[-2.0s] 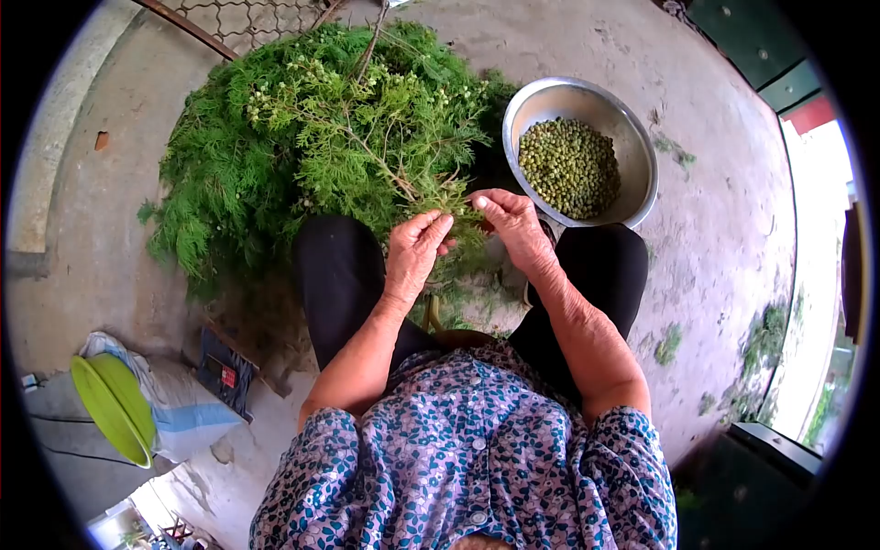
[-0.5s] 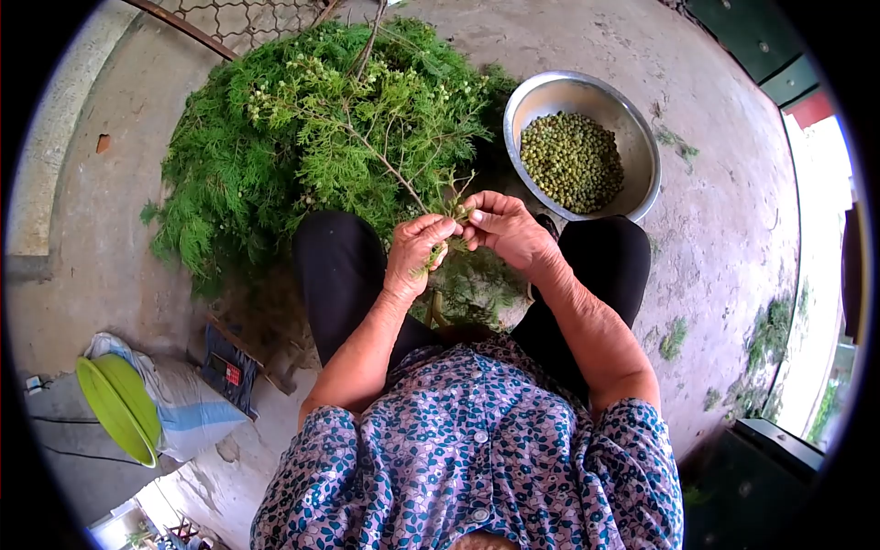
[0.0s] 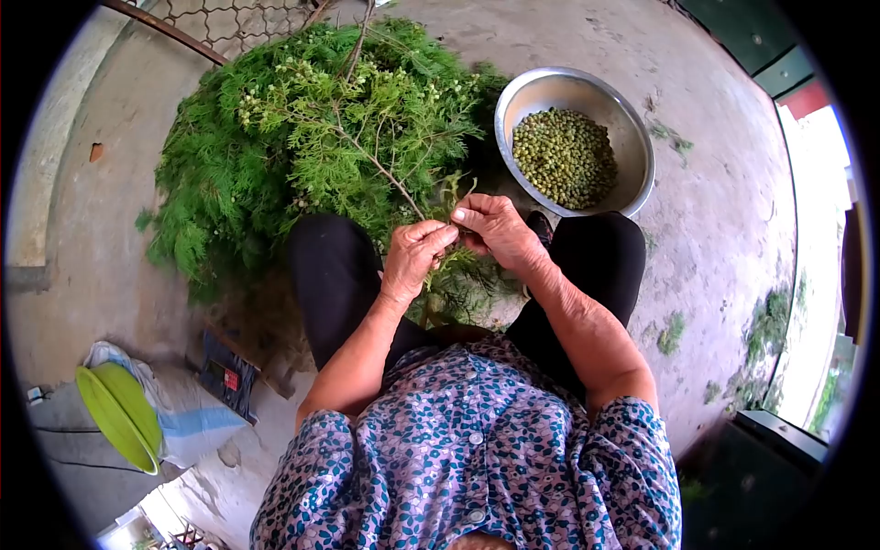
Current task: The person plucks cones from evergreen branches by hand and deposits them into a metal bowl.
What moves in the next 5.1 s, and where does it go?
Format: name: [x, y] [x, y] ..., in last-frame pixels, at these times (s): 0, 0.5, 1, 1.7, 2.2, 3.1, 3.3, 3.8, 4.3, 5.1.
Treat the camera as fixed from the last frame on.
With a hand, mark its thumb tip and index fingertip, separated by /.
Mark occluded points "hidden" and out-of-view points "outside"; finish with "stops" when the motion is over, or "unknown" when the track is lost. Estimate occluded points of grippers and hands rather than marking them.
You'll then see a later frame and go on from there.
small forked evergreen branch with sparse foliage: [448, 239] [414, 211] [386, 200] [396, 192] [408, 194] [495, 156] [699, 147] [664, 291] [750, 345] hidden
left hand: [453, 230]/[455, 239] [369, 188]/[377, 187] [293, 155]/[308, 155] [292, 152]/[304, 150] [319, 154]/[335, 149] [358, 182]/[362, 175] [368, 189]/[371, 183] [402, 196]/[404, 194] [411, 202]/[413, 201] [270, 187]/[275, 180]
right hand: [453, 212]/[455, 225] [622, 135]/[597, 136] [575, 158]/[559, 161] [456, 245]/[452, 209] [450, 247]/[451, 235] [542, 207]/[536, 202] [681, 202]/[673, 201] [655, 321]/[650, 329] [757, 375]/[749, 377] [551, 121]/[538, 114]

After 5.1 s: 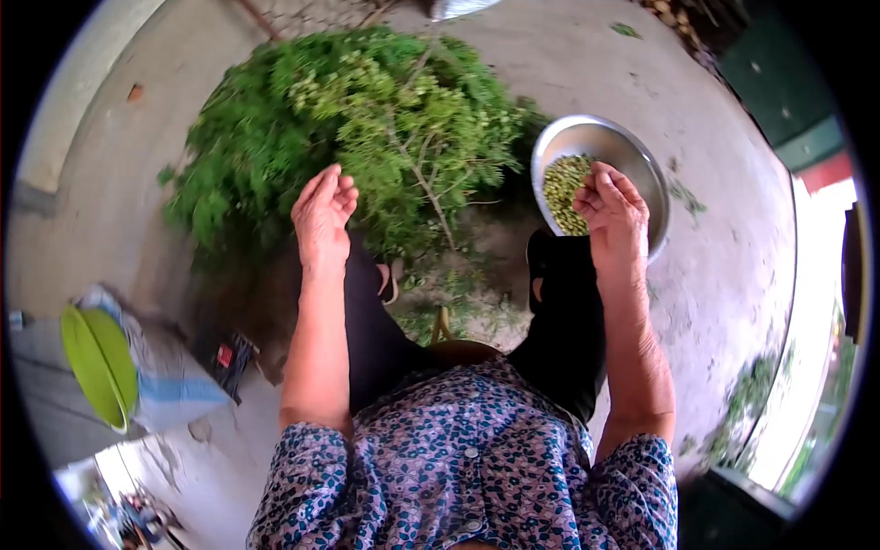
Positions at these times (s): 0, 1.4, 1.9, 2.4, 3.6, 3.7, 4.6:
large leafy evergreen branch with pale green cones: [393, 137] [397, 131] [392, 126] [383, 111] [394, 111] stops
left hand: [332, 173]/[336, 168] [394, 114]/[397, 112] [433, 106]/[422, 99] [401, 83]/[400, 86] [426, 99]/[429, 98] [429, 96]/[431, 95] [420, 94]/[417, 86]
right hand: [606, 174]/[595, 166] [450, 151]/[451, 149] [408, 161]/[405, 157] [394, 151]/[395, 149] [430, 93]/[431, 96] [432, 89]/[430, 91] [427, 85]/[430, 92]

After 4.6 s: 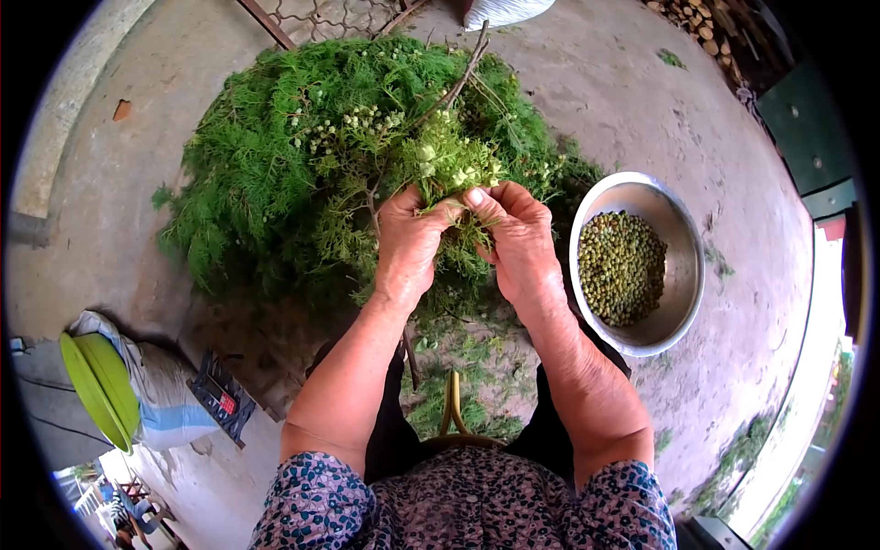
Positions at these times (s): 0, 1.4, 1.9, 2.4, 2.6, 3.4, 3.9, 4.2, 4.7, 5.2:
left hand: [460, 199]/[457, 183] [468, 211]/[462, 196] [480, 216]/[472, 205] [477, 216]/[472, 201] [461, 193]/[454, 184] [463, 200]/[458, 189] [479, 217]/[479, 206] [456, 195]/[450, 189] [451, 201]/[448, 199] [456, 207]/[451, 202]
right hand: [473, 190]/[476, 199] [490, 192]/[488, 188] [569, 169]/[558, 170] [510, 192]/[503, 172] [503, 199]/[504, 161] [529, 174]/[523, 163] [478, 213]/[479, 188] [479, 207]/[484, 185] [479, 202]/[471, 199] [499, 176]/[482, 185]

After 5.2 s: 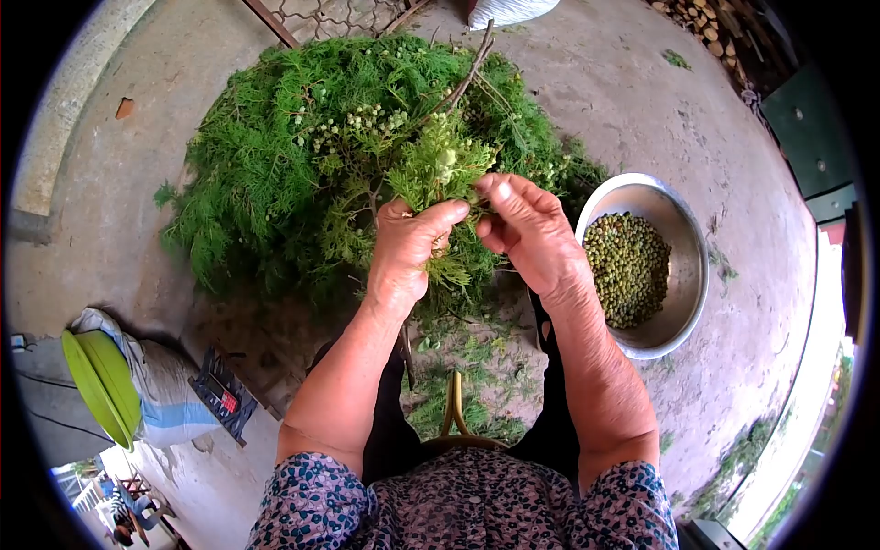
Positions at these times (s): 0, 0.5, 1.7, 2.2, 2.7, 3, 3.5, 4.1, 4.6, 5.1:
large leafy evergreen branch with pale green cones: [421, 187] [423, 188] [427, 189] [425, 191] [427, 192] [439, 192] [460, 199] [445, 202] [449, 207] [451, 199]
left hand: [460, 209]/[455, 204] [472, 217]/[469, 208] [485, 212]/[483, 209] [483, 214]/[481, 201] [471, 208]/[468, 201] [481, 222]/[475, 207] [521, 239]/[515, 224] [525, 248]/[517, 246] [540, 253]/[525, 244] [494, 193]/[497, 193]
right hand: [503, 178]/[486, 187] [485, 197]/[478, 197] [506, 176]/[500, 187] [519, 178]/[510, 194] [482, 203]/[489, 193] [613, 172]/[605, 184] [691, 199]/[677, 190] [512, 241]/[514, 206] [549, 219]/[549, 224] [693, 241]/[679, 227]

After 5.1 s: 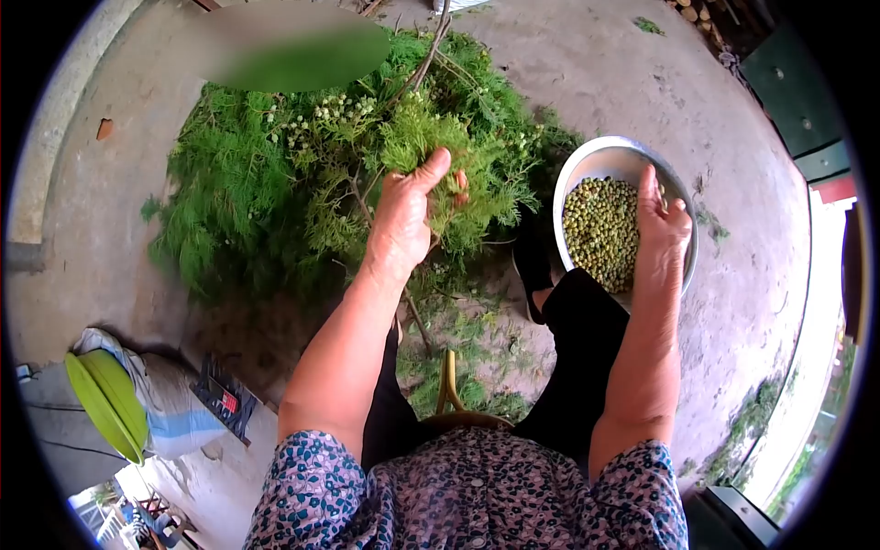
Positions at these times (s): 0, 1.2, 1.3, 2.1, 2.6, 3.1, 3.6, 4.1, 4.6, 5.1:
large leafy evergreen branch with pale green cones: [406, 165] [387, 174] [387, 169] [388, 156] [389, 155] [386, 155] [389, 162] [388, 162] [394, 163] [382, 159]
left hand: [445, 154]/[452, 155] [402, 193]/[417, 187] [425, 184]/[426, 180] [434, 172]/[438, 167] [417, 172]/[429, 158] [432, 165]/[440, 164] [444, 181]/[451, 183] [451, 178]/[456, 182] [426, 168]/[402, 139] [414, 173]/[411, 153]
right hand: [671, 192]/[656, 180] [476, 187]/[471, 194] [483, 183]/[476, 189] [412, 241]/[392, 218] [468, 179]/[461, 174] [444, 191]/[441, 179] [443, 168]/[461, 154] [461, 174]/[459, 168] [559, 129]/[548, 123] [464, 150]/[456, 145]

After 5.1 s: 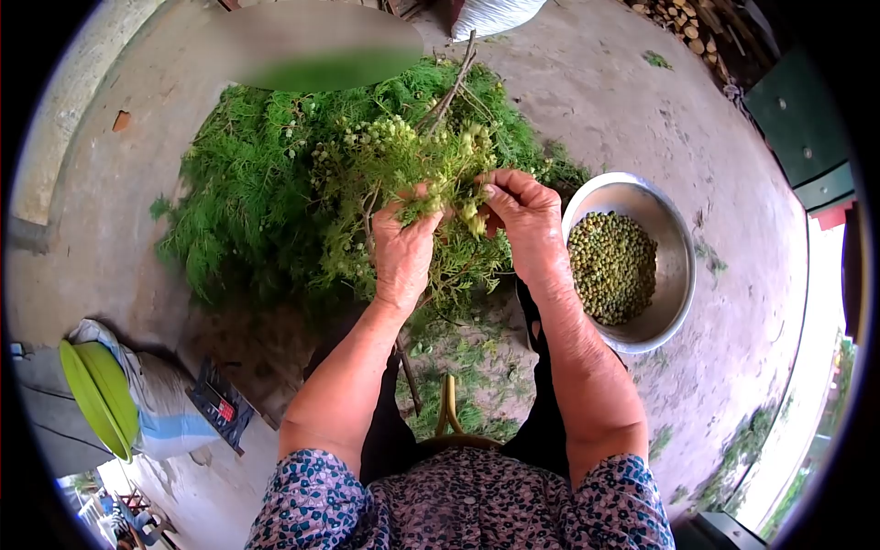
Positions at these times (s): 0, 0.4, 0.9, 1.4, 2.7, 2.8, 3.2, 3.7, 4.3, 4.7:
left hand: [439, 206]/[436, 187] [417, 185]/[414, 181] [435, 199]/[436, 191] [439, 187]/[434, 185] [434, 215]/[456, 172] [435, 217]/[456, 173] [445, 213]/[465, 177] [459, 218]/[472, 195] [466, 213]/[466, 200] [463, 205]/[466, 204]
right hand: [487, 188]/[479, 182] [464, 204]/[455, 194] [446, 195]/[451, 182] [492, 177]/[484, 182] [476, 204]/[480, 196] [470, 212]/[478, 196] [475, 208]/[478, 196] [497, 197]/[490, 202] [494, 197]/[488, 201] [482, 203]/[476, 209]

